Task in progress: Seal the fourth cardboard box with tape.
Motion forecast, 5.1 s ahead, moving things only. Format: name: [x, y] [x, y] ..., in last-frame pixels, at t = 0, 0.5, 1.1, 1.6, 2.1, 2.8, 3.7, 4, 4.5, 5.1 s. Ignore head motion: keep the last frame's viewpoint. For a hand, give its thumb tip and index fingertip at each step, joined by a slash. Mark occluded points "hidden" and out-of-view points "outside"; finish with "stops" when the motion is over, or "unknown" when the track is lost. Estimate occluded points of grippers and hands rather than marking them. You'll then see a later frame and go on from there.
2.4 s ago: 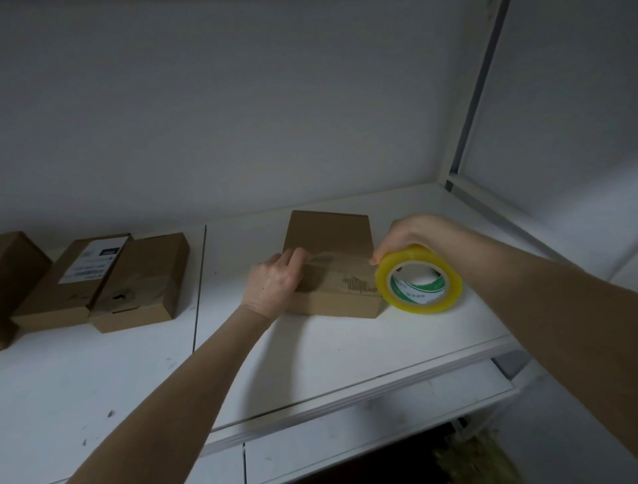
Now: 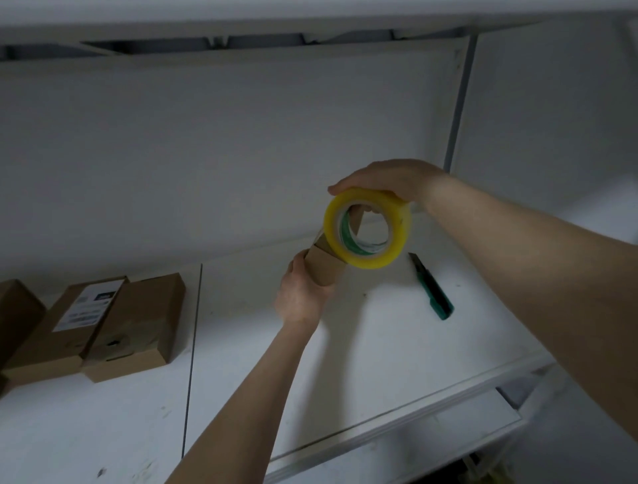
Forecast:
wide cardboard box with shipping label: [331, 253] [331, 251] [319, 259] [319, 267] [343, 266] [315, 275] [294, 291] [294, 302] stops
yellow tape roll: [366, 228] [362, 243] [357, 260] [369, 292] [377, 308] [380, 281] [397, 315] [389, 320] [395, 314] [398, 311]
left hand: [332, 276]/[308, 252] [337, 271]/[313, 250] [320, 267]/[301, 259] [313, 277]/[301, 276] [362, 232]/[321, 207] [283, 264]/[285, 275] [260, 285]/[263, 297] [255, 296]/[245, 284] [349, 343]/[332, 288] [345, 324]/[338, 286]

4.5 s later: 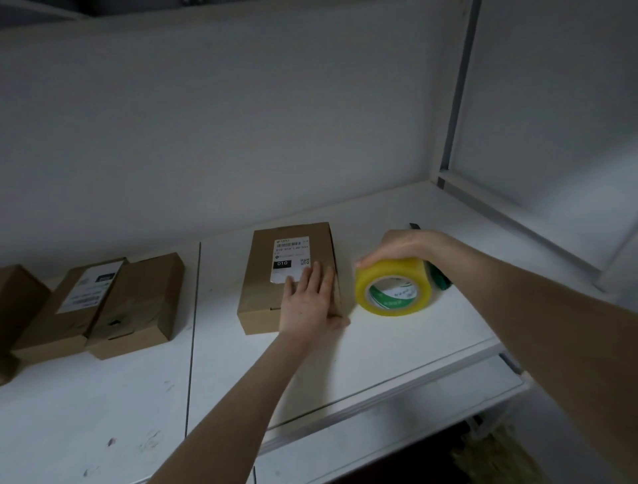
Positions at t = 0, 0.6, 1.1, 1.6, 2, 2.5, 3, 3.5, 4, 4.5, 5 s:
wide cardboard box with shipping label: [288, 277] [289, 275] [283, 267] [299, 261] stops
yellow tape roll: [393, 285] [395, 282] [404, 276] [409, 268] [414, 261] [416, 268] [404, 273] stops
green utility knife: [433, 267] [433, 267] [433, 267] [433, 267] [458, 245] [426, 182] [348, 258] [332, 255] [350, 296] [346, 298] [356, 313]
left hand: [348, 316]/[329, 262] [343, 298]/[335, 259] [332, 290]/[330, 255] [391, 273]/[374, 226] [405, 270]/[384, 229] [399, 190]/[389, 200] [336, 290]/[324, 275] [333, 274]/[321, 270] [349, 293]/[348, 294] [348, 295]/[348, 297] [363, 307]/[357, 312]
right hand: [350, 265]/[379, 264] [352, 257]/[379, 261] [360, 251]/[389, 252] [436, 233]/[439, 241] [436, 265]/[444, 265] [383, 221]/[390, 213] [362, 260]/[376, 251] [360, 260]/[372, 257] [359, 262]/[371, 256] [361, 264]/[370, 256] [368, 258]/[378, 253]

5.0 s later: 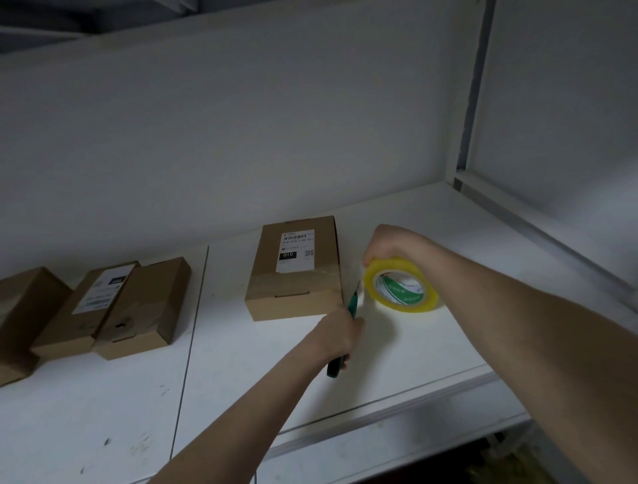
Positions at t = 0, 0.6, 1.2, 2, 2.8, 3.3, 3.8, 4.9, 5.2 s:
wide cardboard box with shipping label: [295, 268] [295, 268] [295, 268] [295, 268] [295, 268] [295, 268] [295, 268] [289, 261] [289, 244]
yellow tape roll: [401, 285] [410, 287] [416, 287] [420, 294] [444, 264] [485, 263] [484, 263] [478, 269] [478, 269]
green utility knife: [346, 327] [362, 340] [362, 340] [362, 340] [362, 340] [362, 340] [409, 312] [334, 324] [334, 324]
left hand: [355, 320]/[350, 324] [339, 300]/[345, 261] [354, 249]/[352, 241] [388, 257]/[388, 260] [395, 236]/[393, 243] [385, 306]/[371, 286] [413, 296]/[397, 290] [245, 259]/[258, 255] [269, 233]/[275, 235]
right hand: [366, 267]/[377, 262] [378, 261]/[390, 260] [381, 252]/[383, 253] [397, 246]/[391, 251] [409, 258]/[419, 232] [441, 269]/[456, 238] [442, 270]/[455, 252] [319, 268]/[326, 267] [316, 249]/[309, 268]

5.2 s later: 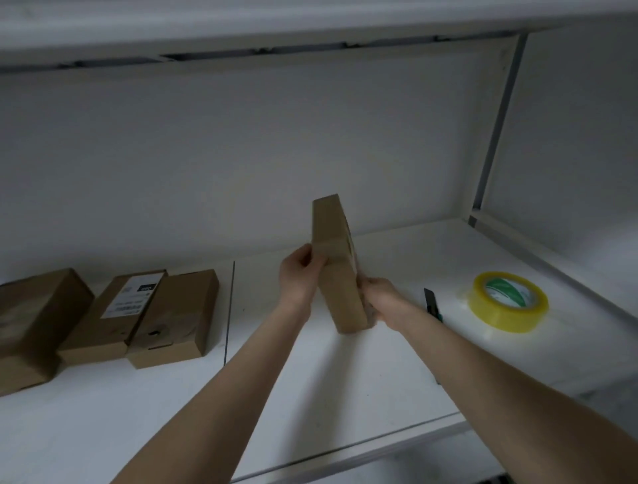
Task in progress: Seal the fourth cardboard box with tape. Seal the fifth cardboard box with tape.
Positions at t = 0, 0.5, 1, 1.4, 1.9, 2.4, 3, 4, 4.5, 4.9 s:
wide cardboard box with shipping label: [339, 263] [370, 267] [350, 287] [344, 292] [349, 293] [346, 300] [346, 300] [346, 300] [346, 300] [337, 299]
left hand: [323, 252]/[327, 254] [341, 275]/[327, 266] [315, 282]/[314, 275] [298, 291]/[301, 286] [310, 298]/[309, 284] [286, 284]/[275, 279] [299, 287]/[285, 280] [306, 291]/[295, 288] [294, 286]/[286, 289] [311, 298]/[306, 304]
right hand: [357, 271]/[348, 289] [392, 253]/[395, 260] [365, 297]/[380, 305] [380, 287]/[386, 311] [366, 297]/[385, 313] [343, 282]/[359, 253] [328, 299]/[341, 274] [332, 307]/[341, 280] [382, 258]/[401, 257] [344, 289]/[370, 298]

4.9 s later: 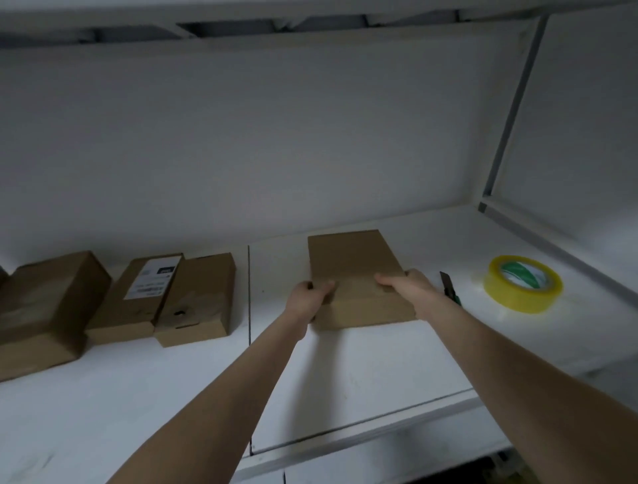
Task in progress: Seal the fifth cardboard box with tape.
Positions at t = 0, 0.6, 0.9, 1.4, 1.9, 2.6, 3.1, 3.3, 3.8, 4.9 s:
wide cardboard box with shipping label: [358, 280] [229, 252] [136, 246] [61, 276] [53, 262] stops
green utility knife: [452, 293] [452, 293] [452, 293] [452, 293] [452, 293] [452, 293] [452, 293] [452, 293] [457, 317] [465, 281]
small cardboard box with torn spot: [197, 298] [197, 298] [197, 298] [197, 298] [197, 298] [255, 278] [332, 261] [354, 257] [369, 256] [388, 280]
small cardboard box with white label: [137, 297] [137, 297] [137, 297] [137, 297] [137, 297] [204, 284] [219, 282] stops
left hand: [333, 279]/[327, 286] [169, 265]/[172, 264] [44, 268]/[51, 262] outside [124, 266]/[133, 247] [183, 303]/[194, 288] [307, 269]/[297, 242] [356, 279]/[331, 244] [360, 252]/[359, 253] [371, 281]/[360, 272]
right hand: [367, 270]/[389, 280] [263, 258]/[265, 261] [141, 253]/[158, 250] [16, 288]/[45, 287] [168, 281]/[213, 254] [270, 289]/[287, 283] [364, 271]/[368, 261] [385, 269]/[389, 261] [438, 313]/[461, 302] [397, 275]/[411, 264]

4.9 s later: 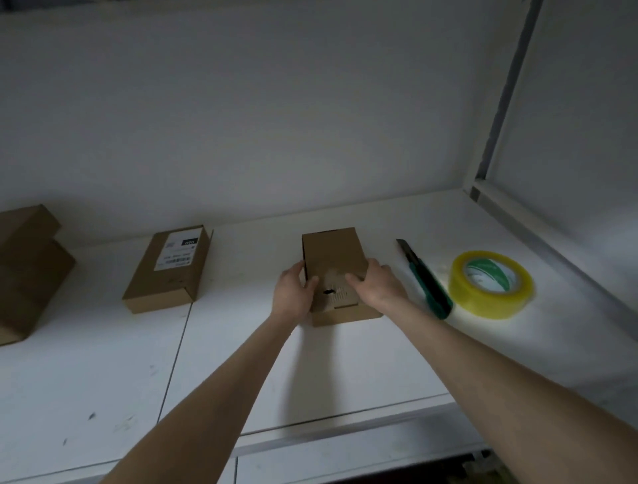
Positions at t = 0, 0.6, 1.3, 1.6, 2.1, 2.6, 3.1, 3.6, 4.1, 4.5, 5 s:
left hand: [314, 276]/[309, 265] [324, 299]/[332, 285] [325, 302]/[328, 287] [306, 292]/[315, 279] [307, 293]/[325, 285] [320, 292]/[323, 290] [326, 286]/[322, 291] [325, 287]/[325, 293] [312, 295]/[333, 287] [301, 293]/[323, 283] [329, 310]/[325, 268]

